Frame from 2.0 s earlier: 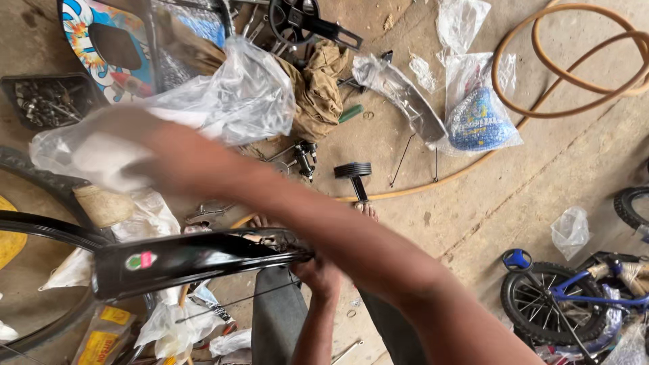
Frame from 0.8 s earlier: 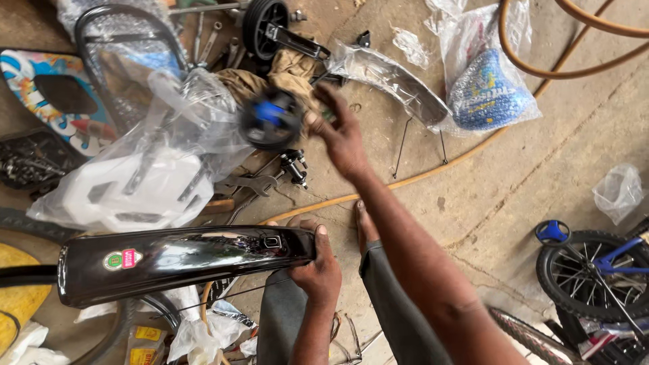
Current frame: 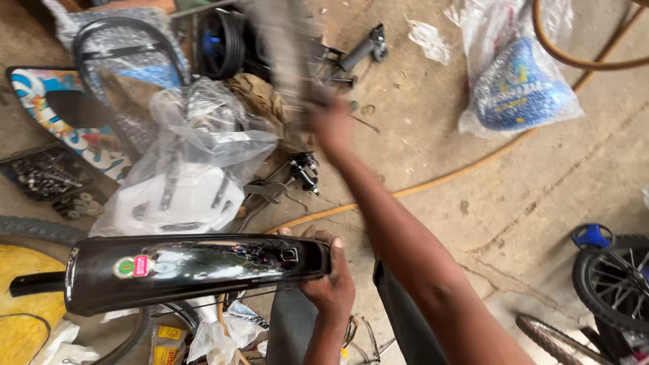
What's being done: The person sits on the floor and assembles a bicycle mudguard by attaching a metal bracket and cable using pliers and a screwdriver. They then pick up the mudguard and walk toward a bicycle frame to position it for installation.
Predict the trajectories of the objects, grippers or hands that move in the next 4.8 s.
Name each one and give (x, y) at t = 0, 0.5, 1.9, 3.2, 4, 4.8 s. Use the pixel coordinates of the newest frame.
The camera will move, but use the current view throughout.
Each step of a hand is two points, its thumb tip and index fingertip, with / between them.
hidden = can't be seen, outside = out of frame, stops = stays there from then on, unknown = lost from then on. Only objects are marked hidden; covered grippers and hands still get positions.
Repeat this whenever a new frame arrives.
glossy black mudguard with wire stays: (201, 266) (229, 242) hidden hidden hidden hidden
small plastic-wrapped mudguard: (286, 51) outside hidden hidden hidden hidden
left hand: (337, 243)/(288, 231) (349, 242)/(340, 235) unknown
right hand: (306, 103)/(310, 99) (526, 116)/(545, 121) unknown

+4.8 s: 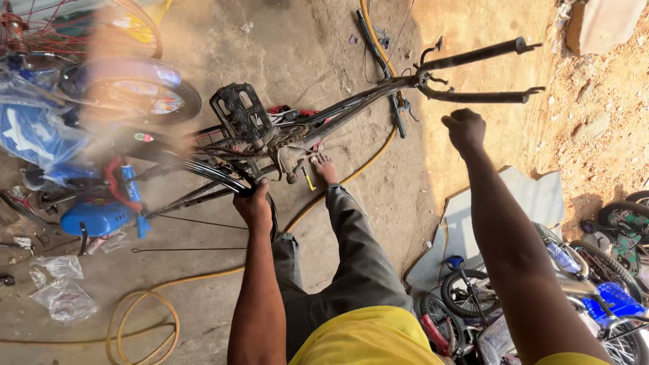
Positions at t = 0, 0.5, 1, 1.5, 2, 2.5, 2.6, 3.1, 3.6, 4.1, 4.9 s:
glossy black mudguard with wire stays: (208, 169) (225, 157) (221, 200) (209, 333) outside outside outside outside outside outside outside
black bicycle frame with fork: (309, 130) (313, 124) (307, 162) (276, 250) (216, 357) outside outside outside outside outside outside
left hand: (264, 180)/(259, 184) (270, 183)/(262, 190) (263, 223)/(264, 225) (239, 332)/(238, 318) outside outside outside outside outside outside outside
right hand: (442, 118)/(450, 116) (487, 77)/(486, 76) (508, 75)/(499, 85) (426, 110)/(429, 115) (292, 221)/(300, 221) (156, 279)/(169, 278) (127, 289)/(140, 288) outside outside outside outside

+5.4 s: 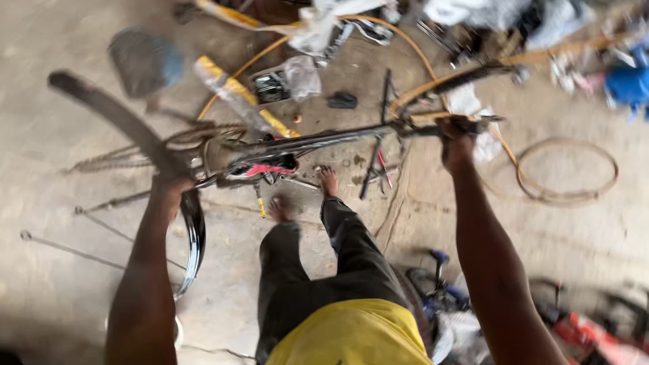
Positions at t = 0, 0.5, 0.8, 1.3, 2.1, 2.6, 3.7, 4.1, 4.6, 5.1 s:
glossy black mudguard with wire stays: (167, 162) (172, 165) (98, 160) (459, 162) outside outside outside outside outside outside
left hand: (189, 182)/(188, 177) (186, 186)/(187, 185) (159, 222)/(158, 210) (496, 299)/(481, 292) outside outside outside outside outside outside
right hand: (443, 125)/(448, 121) (416, 181)/(419, 177) (363, 229)/(360, 223) (397, 296)/(418, 263) outside outside outside outside outside outside

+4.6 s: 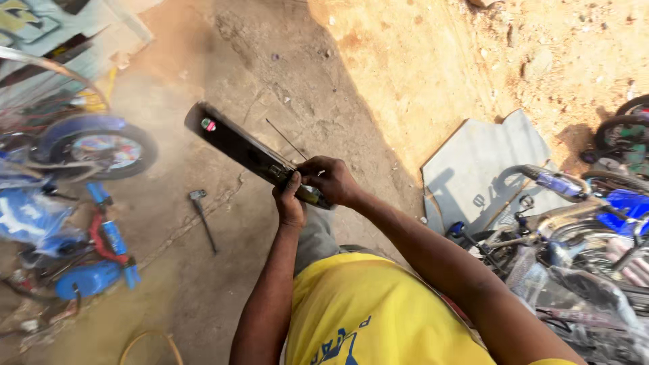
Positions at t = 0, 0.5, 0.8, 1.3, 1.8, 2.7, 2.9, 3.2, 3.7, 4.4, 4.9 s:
glossy black mudguard with wire stays: (259, 157) (273, 122) (301, 124) (311, 121) (304, 123) (300, 115) (299, 114) (299, 114) (296, 115) (294, 119) (278, 140)
small metal nuts and bolts: hidden (331, 90) (331, 90) (330, 88) (326, 54) (325, 66) (321, 71) (326, 74) (321, 65) (308, 69) (303, 86)
small metal washer: hidden (308, 52) (308, 52) (308, 52) (308, 52) (308, 52) (308, 52) (308, 52) (308, 52) (302, 67) hidden
left hand: (294, 176)/(297, 171) (280, 122)/(286, 116) (306, 126)/(315, 118) (317, 120)/(327, 115) (309, 123)/(319, 115) (305, 114)/(315, 107) (305, 113)/(314, 107) (303, 113)/(312, 105) (301, 114)/(311, 107) (297, 116)/(307, 108) (280, 143)/(289, 129)
right hand: (307, 182)/(303, 171) (352, 97)/(352, 95) (348, 105)/(348, 102) (333, 96)/(332, 95) (329, 63)/(327, 65) (327, 70)/(323, 69) (328, 82)/(318, 78) (329, 85)/(328, 86) (325, 63)/(324, 63) (309, 74)/(308, 74) (306, 88)/(305, 88)

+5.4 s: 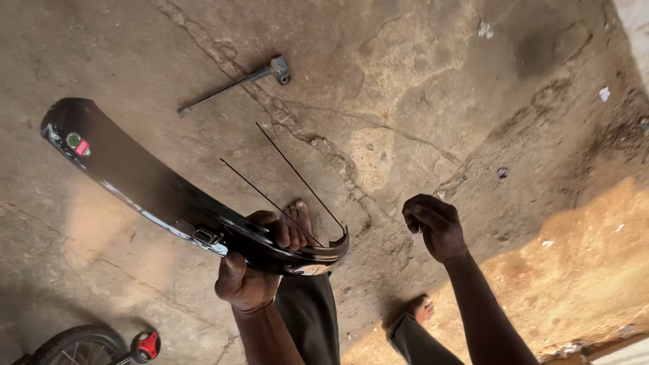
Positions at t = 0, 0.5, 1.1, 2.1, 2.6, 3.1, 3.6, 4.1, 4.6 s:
glossy black mudguard with wire stays: (198, 218) (138, 115) (126, 59) (116, 106) (111, 99) (109, 102) (110, 107) (114, 116) (67, 138)
black metal kickstand: (238, 84) (238, 84) (238, 84) (238, 84) (238, 84) (238, 84) (238, 84) (249, 98) (258, 80)
small metal nuts and bolts: (418, 215) hidden hidden outside outside outside (235, 27) hidden hidden
left hand: (228, 255)/(277, 210) (151, 140)/(198, 104) (158, 72)/(214, 55) (118, 99)/(155, 89) (113, 92)/(150, 81) (108, 98)/(144, 83) (107, 101)/(142, 86) (113, 110)/(148, 95) (61, 133)/(109, 114)
right hand: (420, 207)/(413, 210) (401, 2)/(412, 7) outside outside outside outside (228, 13)/(231, 22) (264, 94)/(267, 88) (234, 103)/(247, 108)

